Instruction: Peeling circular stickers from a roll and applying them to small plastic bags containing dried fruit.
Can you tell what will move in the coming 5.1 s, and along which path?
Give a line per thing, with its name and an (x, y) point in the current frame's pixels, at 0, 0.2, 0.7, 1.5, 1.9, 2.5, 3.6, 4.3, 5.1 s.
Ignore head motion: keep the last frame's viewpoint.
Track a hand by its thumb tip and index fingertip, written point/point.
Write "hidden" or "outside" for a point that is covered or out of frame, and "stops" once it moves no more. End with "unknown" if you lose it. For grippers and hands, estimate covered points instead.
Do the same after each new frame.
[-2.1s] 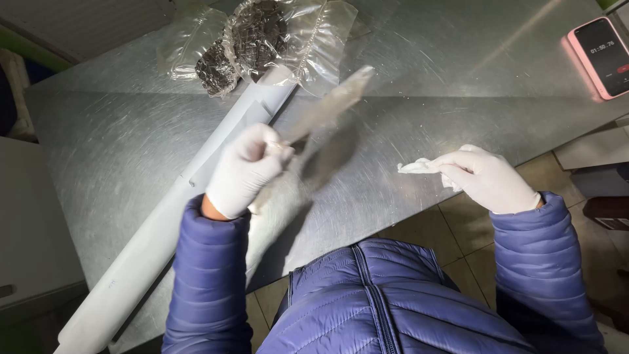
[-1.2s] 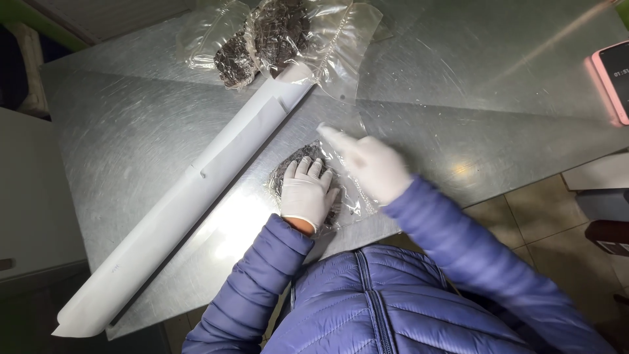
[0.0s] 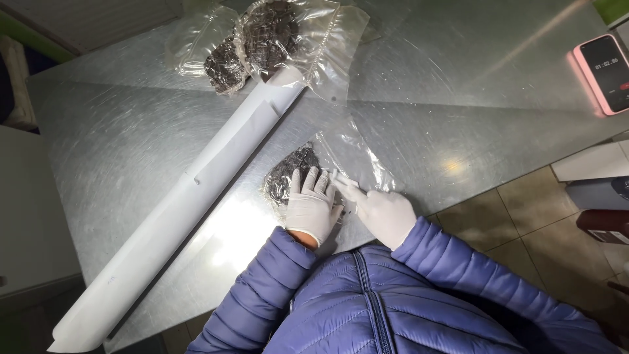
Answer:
clear plastic bag of dried fruit: (322, 172) (324, 170) (318, 181) (345, 199) (350, 204) (349, 208) (367, 215) (356, 204) (356, 198)
crumpled white tissue: (344, 184) (398, 158) (437, 158) (390, 174) (384, 162) (371, 169) (389, 196) (398, 220) (408, 238)
left hand: (340, 206)/(330, 179) (340, 205)/(331, 180) (392, 196)/(378, 191) (374, 202)/(353, 173) (382, 216)/(361, 177) (384, 223)/(377, 181) (360, 180)/(361, 155) (360, 174)/(369, 151) (367, 180)/(377, 152)
right hand: (371, 197)/(344, 167) (416, 173)/(395, 143) (446, 168)/(443, 153) (391, 189)/(374, 174) (378, 168)/(370, 163) (370, 177)/(356, 170) (388, 197)/(372, 197) (392, 220)/(383, 223) (406, 243)/(385, 237)

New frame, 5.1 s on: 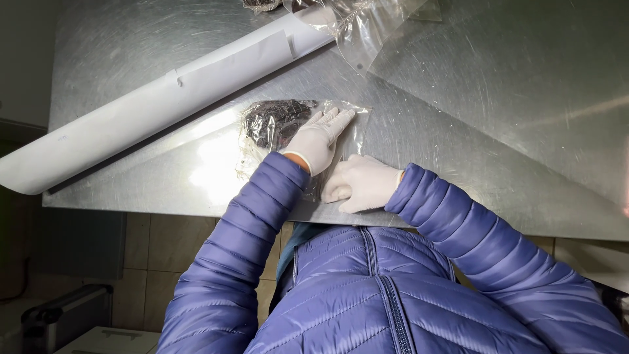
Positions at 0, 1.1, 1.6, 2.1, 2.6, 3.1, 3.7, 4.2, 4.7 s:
clear plastic bag of dried fruit: (300, 143) (307, 143) (286, 146) (272, 129) (278, 150) stops
crumpled white tissue: (328, 192) (360, 206) (460, 110) (421, 108) (421, 108) (421, 108) (421, 108) hidden hidden
white roll of sticker sheet: (167, 101) (167, 101) (167, 101) (167, 101) (167, 101) (171, 118) (148, 153) (147, 126) (161, 109)
left hand: (333, 138)/(352, 112) (325, 141)/(342, 125) (231, 129)/(219, 101) (230, 128)/(221, 107) (204, 112)/(189, 94) (169, 129)/(137, 62) (117, 165)/(69, 112) (60, 140)/(33, 102) (49, 218)/(67, 183)
right hand: (345, 208)/(327, 198) (367, 203)/(366, 205) (485, 121)/(484, 121) (348, 168)/(359, 153) (325, 148)/(340, 124) (305, 143)/(310, 116) (147, 158)/(107, 138) (144, 127)/(139, 131) (149, 97)/(151, 101)

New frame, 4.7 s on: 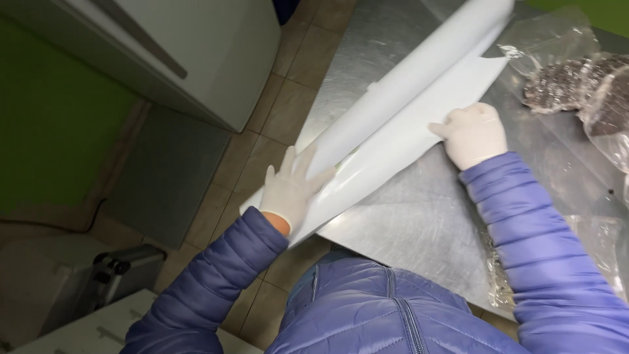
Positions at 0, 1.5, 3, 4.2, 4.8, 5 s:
white roll of sticker sheet: (383, 123) (345, 129) (345, 134) (345, 131) (335, 133) (355, 123)
round printed sticker: hidden (299, 198) (301, 196) (314, 185) (383, 140) (500, 133)
left hand: (304, 192)/(332, 170) (272, 232)/(286, 213) (294, 233)/(302, 225) (296, 241)/(300, 234) (294, 227)/(305, 219) (306, 273)/(305, 278)
right hand: (446, 131)/(433, 131) (309, 225)/(297, 183) (306, 207)/(303, 202) (312, 194)/(315, 194) (402, 140)/(399, 133) (527, 143)/(531, 135)

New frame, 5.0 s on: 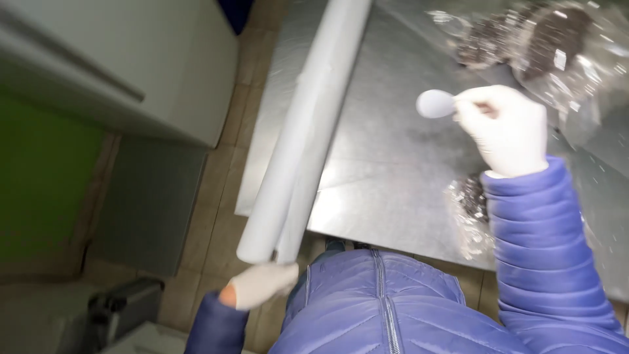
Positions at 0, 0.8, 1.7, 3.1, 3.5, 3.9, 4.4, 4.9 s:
clear plastic bag of dried fruit: (472, 211) outside outside outside (581, 215) (605, 218) (628, 204) (628, 204)
white roll of sticker sheet: (310, 123) (378, 127) stops
round printed sticker: (434, 103) outside outside outside outside (511, 165) (479, 163) (483, 165)
left hand: (294, 279)/(296, 284) (537, 272)/(536, 230) (547, 139)/(582, 122) (528, 157)/(532, 166) (438, 164)/(441, 171) (455, 214)/(443, 184) (447, 207)/(450, 202) (449, 232)/(440, 184)
right hand: (459, 107)/(462, 99) outside outside outside outside (528, 179)/(524, 172) (496, 175)/(494, 172) (501, 176)/(495, 172)

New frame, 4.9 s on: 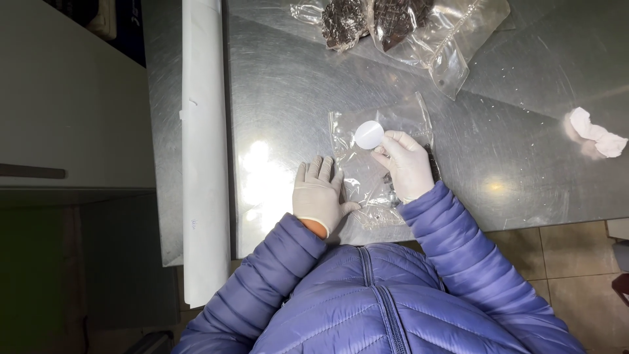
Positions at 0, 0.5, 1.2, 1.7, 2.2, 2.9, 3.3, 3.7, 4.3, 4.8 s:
round printed sticker: (369, 135) (369, 175) (356, 173) (354, 182) (378, 160) (362, 167) (361, 167) (363, 164) stops
left hand: (359, 207)/(339, 165) (337, 178)/(350, 168) (341, 178)/(340, 160) (336, 182)/(330, 137) (318, 149)/(314, 119) (357, 222)/(365, 195) (356, 220)/(365, 195) (358, 223)/(366, 191) (377, 224)/(365, 168) (379, 225)/(365, 165)
right hand: (387, 140)/(381, 137) (386, 187)/(375, 183) (369, 191)/(361, 185) (375, 172)/(386, 148) (397, 155)/(407, 145) (374, 162)/(382, 161) (375, 162)/(382, 160) (376, 160)/(385, 159) (388, 154)/(392, 153) (459, 135)/(462, 130)

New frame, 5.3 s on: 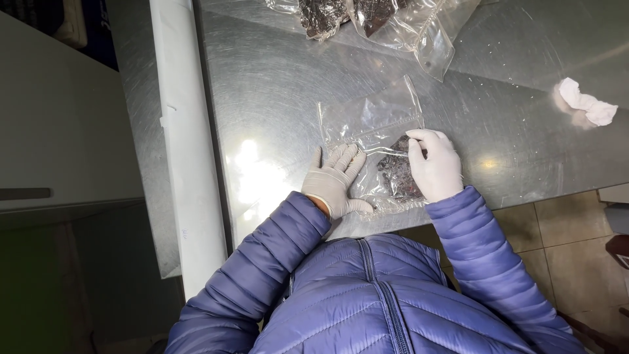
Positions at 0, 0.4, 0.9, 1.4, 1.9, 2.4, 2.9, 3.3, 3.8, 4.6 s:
clear plastic bag of dried fruit: (377, 149) (375, 151) (374, 148) (374, 148) (374, 148) (374, 148) (362, 148) (396, 130) outside hidden
white roll of sticker sheet: (188, 148) (188, 148) (188, 148) (188, 148) (188, 148) (188, 148) (188, 148) (188, 148) (188, 148) (137, 153)
round printed sticker: (352, 154) (349, 158) (349, 158) (349, 158) (349, 158) (349, 158) (334, 154) (361, 134) outside hidden
left hand: (371, 217)/(362, 151) (363, 210)/(346, 145) (361, 213)/(345, 154) (361, 204)/(341, 150) (356, 201)/(343, 150) (351, 209)/(355, 165) (338, 202)/(342, 161) (325, 195)/(322, 147) (301, 196)/(292, 167) (189, 216)/(172, 199)
right hand: (413, 143)/(411, 133) (397, 145)/(403, 126) (349, 186)/(350, 146) (348, 192)/(353, 148) (344, 203)/(353, 165) (349, 187)/(357, 148) (396, 142)/(414, 129) (438, 129)/(433, 119) outside (322, 105)/(314, 71)

